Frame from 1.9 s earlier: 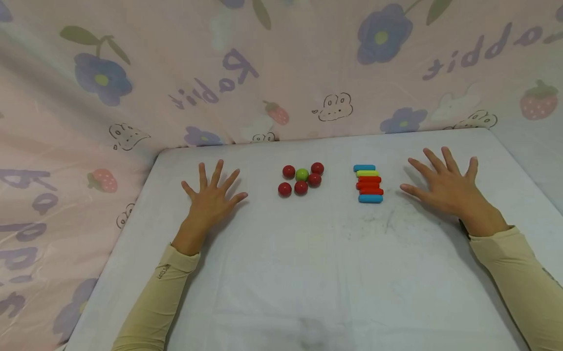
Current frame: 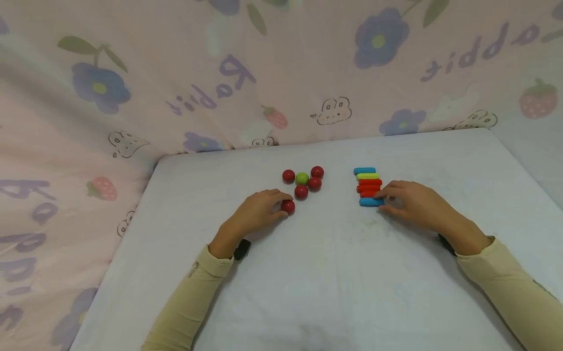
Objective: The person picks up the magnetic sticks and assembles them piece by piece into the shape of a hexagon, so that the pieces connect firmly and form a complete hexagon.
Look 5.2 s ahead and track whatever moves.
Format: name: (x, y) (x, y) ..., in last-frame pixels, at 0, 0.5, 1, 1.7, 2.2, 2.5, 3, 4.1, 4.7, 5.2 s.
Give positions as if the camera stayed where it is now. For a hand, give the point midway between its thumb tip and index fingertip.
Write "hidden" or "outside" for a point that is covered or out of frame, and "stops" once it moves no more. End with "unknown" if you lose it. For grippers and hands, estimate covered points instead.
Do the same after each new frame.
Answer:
red magnetic ball: (288, 207) (288, 207) (288, 208) (288, 211) (289, 210) (288, 214) stops
blue magnetic stick: (371, 203) (371, 204) (372, 205) (372, 207) (373, 208) (373, 208) (373, 206) (349, 210) (334, 209) (324, 210)
left hand: (291, 209) (292, 209) (292, 210) (292, 212) (292, 213) (291, 216) stops
right hand: (382, 207) (383, 209) (383, 210) (382, 212) (383, 213) (382, 212) (380, 211) (355, 214) (339, 213) (328, 214)

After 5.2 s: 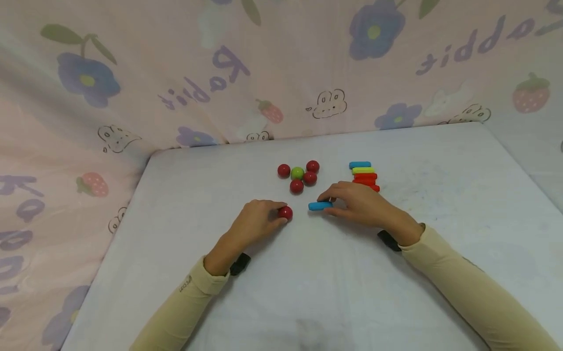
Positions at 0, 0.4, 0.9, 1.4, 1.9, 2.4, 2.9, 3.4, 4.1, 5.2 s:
blue magnetic stick: (320, 206) (309, 208) (304, 212) stops
right hand: (324, 210) (314, 212) (309, 216) (308, 216) (308, 215) (315, 195) (316, 180) (312, 185) stops

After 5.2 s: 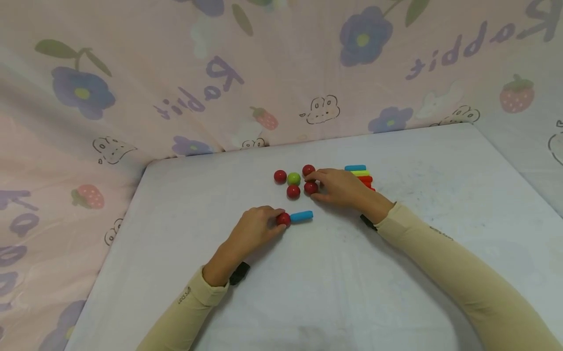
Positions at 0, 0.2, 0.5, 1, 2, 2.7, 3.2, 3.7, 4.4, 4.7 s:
red magnetic ball: (311, 188) (310, 188) (311, 189) (311, 191) (319, 200) (321, 208) stops
right hand: (312, 190) (312, 190) (312, 190) (313, 192) (321, 203) (324, 211) stops

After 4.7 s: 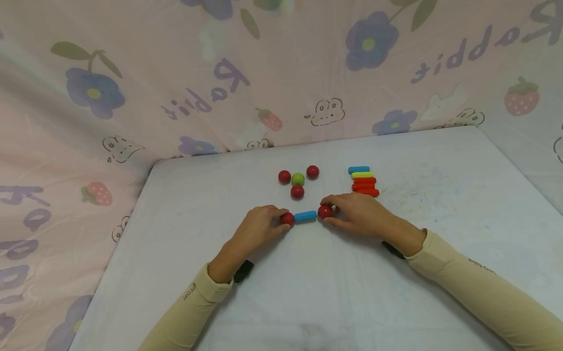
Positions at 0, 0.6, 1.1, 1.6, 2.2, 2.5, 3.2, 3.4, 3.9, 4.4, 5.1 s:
red magnetic ball: (325, 213) (324, 215) (324, 215) (325, 214) (323, 210) (322, 208) (318, 204) (317, 203) (314, 201) stops
right hand: (327, 216) (327, 218) (326, 218) (327, 218) (325, 213) (324, 210) (319, 206) (319, 206) (316, 204) (316, 204) (320, 202)

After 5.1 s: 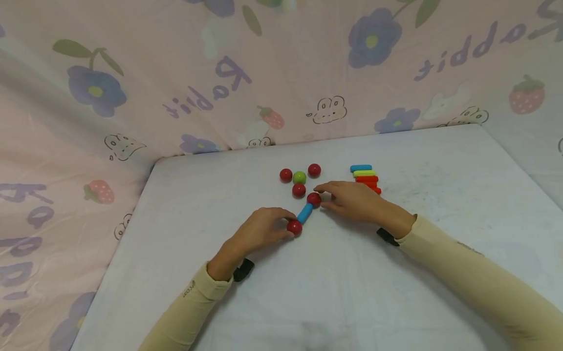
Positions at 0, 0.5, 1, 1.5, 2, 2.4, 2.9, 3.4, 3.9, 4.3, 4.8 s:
red magnetic stick: (376, 190) (376, 190) (369, 192) (370, 193) (370, 196) (371, 197) (368, 196) (366, 197) (361, 197) (355, 197) (350, 197)
right hand: (322, 201) (362, 194) (373, 195) (379, 198) (379, 201) (380, 200) (377, 199) (376, 200) (370, 199) (364, 200) (357, 201)

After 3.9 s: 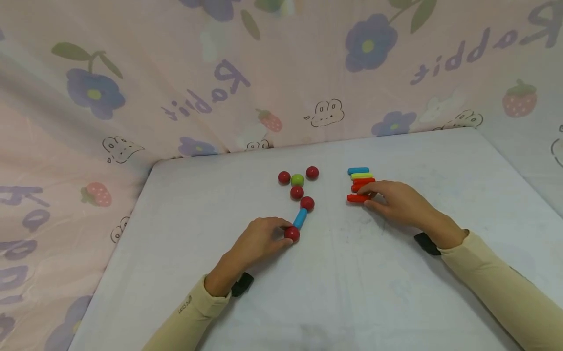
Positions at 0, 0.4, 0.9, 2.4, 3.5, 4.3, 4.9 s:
red magnetic ball: (307, 204) (307, 204) hidden (308, 203) (301, 204) (297, 205) (294, 208)
red magnetic stick: (359, 199) (353, 199) (347, 199) (328, 202) (317, 200) (313, 201) (309, 202)
right hand: (368, 201) (362, 202) (355, 203) (335, 205) (324, 202) (320, 203) (315, 204)

